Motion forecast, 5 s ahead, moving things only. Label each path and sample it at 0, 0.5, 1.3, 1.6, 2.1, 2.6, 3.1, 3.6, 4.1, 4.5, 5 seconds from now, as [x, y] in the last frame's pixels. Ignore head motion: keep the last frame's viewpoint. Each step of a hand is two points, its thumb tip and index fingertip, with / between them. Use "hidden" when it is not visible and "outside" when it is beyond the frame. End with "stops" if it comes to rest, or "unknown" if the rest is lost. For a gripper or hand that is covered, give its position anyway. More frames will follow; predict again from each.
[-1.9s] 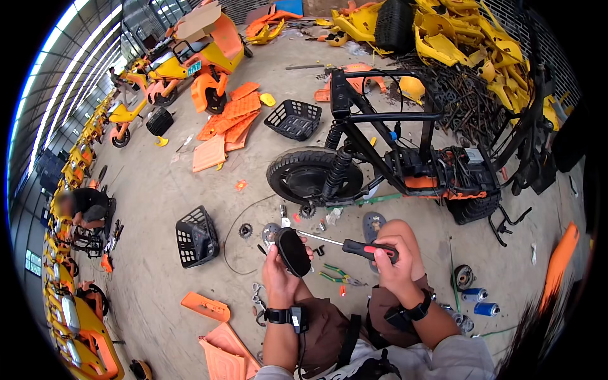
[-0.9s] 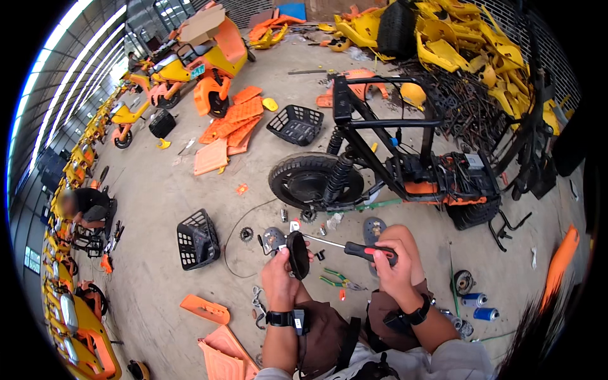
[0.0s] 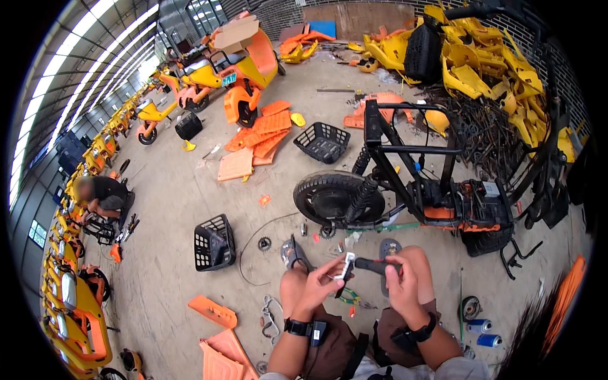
black and red screwdriver: [365, 264] [371, 267] [371, 268] [369, 269] [368, 270] [373, 269] [379, 267] [375, 267] [370, 275] [368, 274] [365, 273]
black oval module with metal bracket: [345, 274] [308, 272] [312, 274] [312, 274] [313, 272] [318, 274] [318, 272] [315, 274] [305, 270] stops
left hand: [341, 280]/[342, 257] [280, 265]/[307, 250] [287, 269]/[313, 251] [287, 268]/[313, 252] [295, 269]/[314, 253] [308, 270]/[321, 255] [311, 271]/[328, 257] [301, 267]/[324, 255] [277, 259]/[303, 244] stops
right hand: [387, 271]/[389, 260] [399, 272]/[397, 263] [399, 273]/[397, 263] [397, 275]/[395, 266] [396, 274]/[393, 267] [395, 274]/[401, 256] [403, 274]/[410, 260] [402, 270]/[406, 261] [392, 282]/[399, 269] [387, 281]/[396, 268] [384, 280]/[393, 268]

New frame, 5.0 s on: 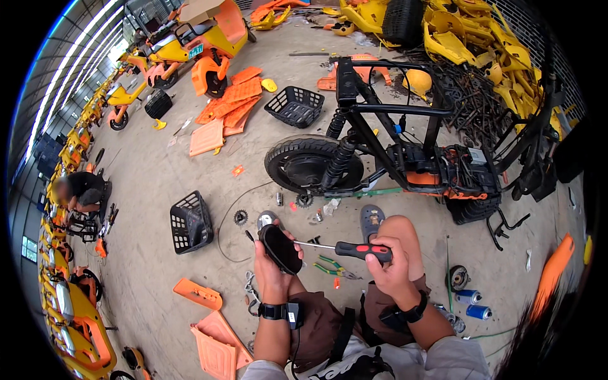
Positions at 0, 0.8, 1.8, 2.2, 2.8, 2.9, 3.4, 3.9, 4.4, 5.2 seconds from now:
black and red screwdriver: [345, 249] [347, 249] [360, 245] [355, 244] [351, 245] [352, 245] [353, 246] [352, 240] stops
black oval module with metal bracket: [281, 249] [284, 250] [292, 247] [296, 249] stops
left hand: [251, 240]/[276, 222] [261, 243]/[281, 226] [268, 235]/[292, 223] [279, 239]/[297, 228] [277, 243]/[294, 229] [279, 244]/[293, 229] [282, 241]/[294, 230] [283, 236]/[295, 226] [286, 237]/[297, 229] [285, 236]/[298, 231]
right hand: [367, 256]/[376, 243] [364, 256]/[375, 242] [390, 248]/[394, 238] [386, 248]/[389, 239] [380, 244]/[383, 241] [380, 243]/[383, 239] [378, 247]/[380, 237] [376, 249]/[380, 234] [382, 247]/[385, 226] [389, 242]/[394, 218]

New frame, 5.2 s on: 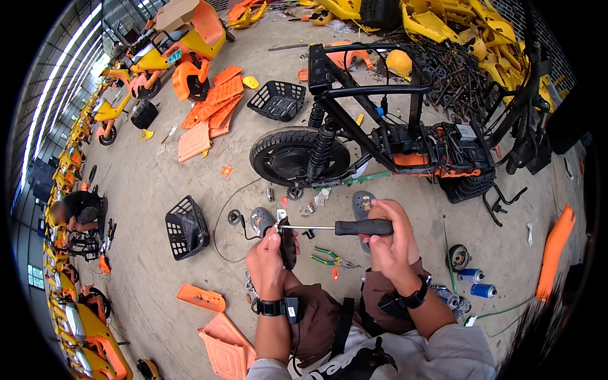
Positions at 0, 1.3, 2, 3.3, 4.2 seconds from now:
black and red screwdriver: [343, 228] [340, 230] [348, 228] [323, 246] [341, 265]
black oval module with metal bracket: [286, 244] [285, 245] [288, 246] [292, 231] [308, 236]
left hand: [272, 232]/[285, 225] [267, 236]/[283, 227] [272, 235]/[288, 226] [302, 234]/[292, 219] [309, 244]/[309, 226]
right hand: [377, 228]/[380, 203] [371, 232]/[374, 208] [378, 227]/[381, 212] [305, 227]/[300, 218] [321, 238]/[323, 233]

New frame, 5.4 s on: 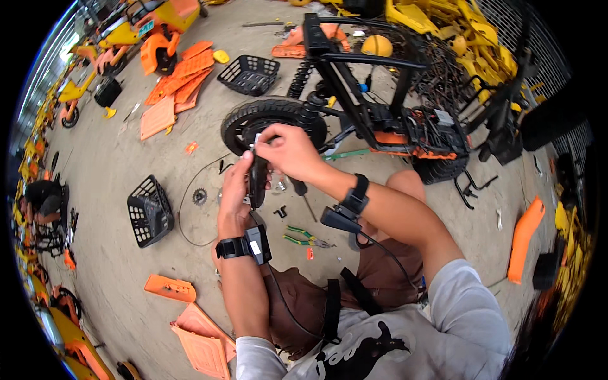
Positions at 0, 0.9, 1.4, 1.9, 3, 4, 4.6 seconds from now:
black and red screwdriver: [300, 187] [315, 184] [314, 198] [341, 253] [309, 179] [327, 148] [317, 151]
black oval module with metal bracket: [257, 178] [266, 176] [258, 187] [257, 187] [253, 186] [286, 192] [282, 192]
left hand: [247, 152]/[265, 162] [265, 163]/[264, 160] [251, 168]/[260, 171] [250, 173]/[250, 171] [225, 174]/[251, 168] [268, 171]/[287, 179] [261, 175]/[283, 180]
right hand: [257, 149]/[260, 150] [278, 163]/[279, 163] [280, 175]/[283, 176] [329, 227]/[330, 235] [282, 149]/[284, 150] [361, 102]/[353, 103] [348, 109]/[340, 111]

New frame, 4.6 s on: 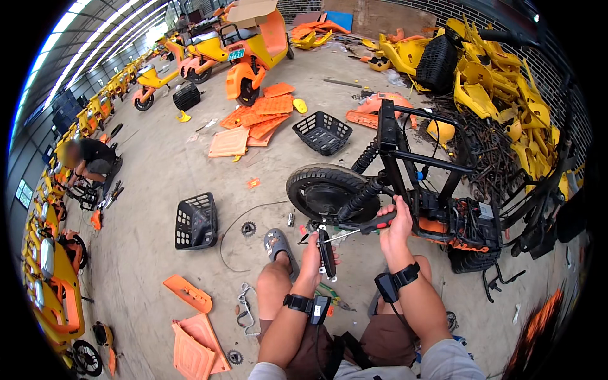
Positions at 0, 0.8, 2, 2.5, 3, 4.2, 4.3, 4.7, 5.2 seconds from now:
black and red screwdriver: [367, 227] [356, 233] [363, 229] [365, 229] [363, 232] [355, 229] stops
black oval module with metal bracket: [327, 253] [314, 248] [317, 234] [315, 231] [317, 241] [311, 247] stops
left hand: [314, 233]/[331, 242] [302, 230]/[313, 234] [311, 227]/[323, 234] [312, 227]/[317, 229] [310, 228]/[317, 230] [296, 228]/[311, 233] stops
right hand: [401, 196]/[394, 197] [378, 214]/[375, 225] [381, 214]/[382, 223] [383, 212]/[382, 221] [386, 212]/[382, 220] [376, 218]/[377, 203] stops

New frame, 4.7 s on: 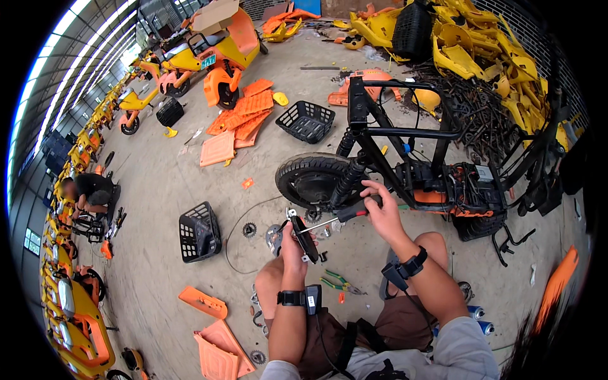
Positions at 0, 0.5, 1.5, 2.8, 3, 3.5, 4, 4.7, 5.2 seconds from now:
black and red screwdriver: [345, 215] [345, 213] [349, 214] [342, 235] stops
black oval module with metal bracket: [304, 238] [305, 238] [306, 238] [323, 238] stops
left hand: [287, 223]/[303, 222] [288, 222]/[304, 222] [291, 222]/[306, 222] [318, 220]/[324, 221] [320, 222]/[325, 222] stops
right hand: [365, 196]/[363, 184] [366, 199]/[363, 186] [367, 193]/[368, 182] [327, 237]/[327, 230] [329, 238]/[329, 231] stops

